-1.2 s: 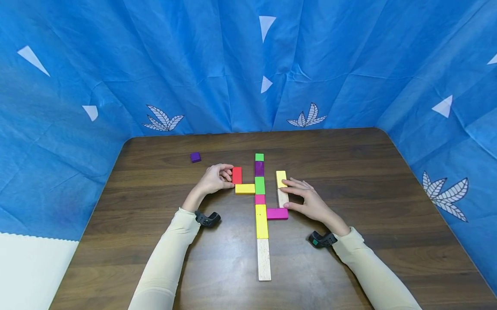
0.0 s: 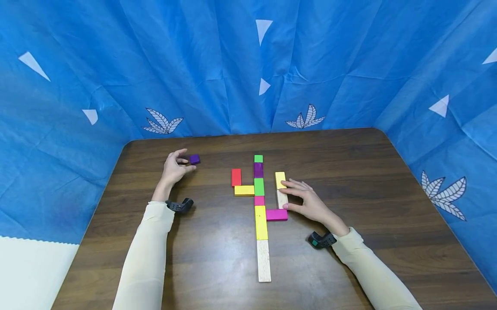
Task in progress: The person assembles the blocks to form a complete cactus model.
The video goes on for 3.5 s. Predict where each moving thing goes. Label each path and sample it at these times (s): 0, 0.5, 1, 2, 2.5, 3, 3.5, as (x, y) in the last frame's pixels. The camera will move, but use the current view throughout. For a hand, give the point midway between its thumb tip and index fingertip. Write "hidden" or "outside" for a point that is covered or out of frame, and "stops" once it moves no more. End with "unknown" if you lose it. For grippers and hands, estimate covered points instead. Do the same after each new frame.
small purple cube block: (195, 159) (195, 159) (195, 159) (210, 157) (225, 160) (232, 163) (235, 164)
left hand: (188, 158) (189, 160) (189, 160) (204, 157) (220, 160) (228, 163) (230, 165)

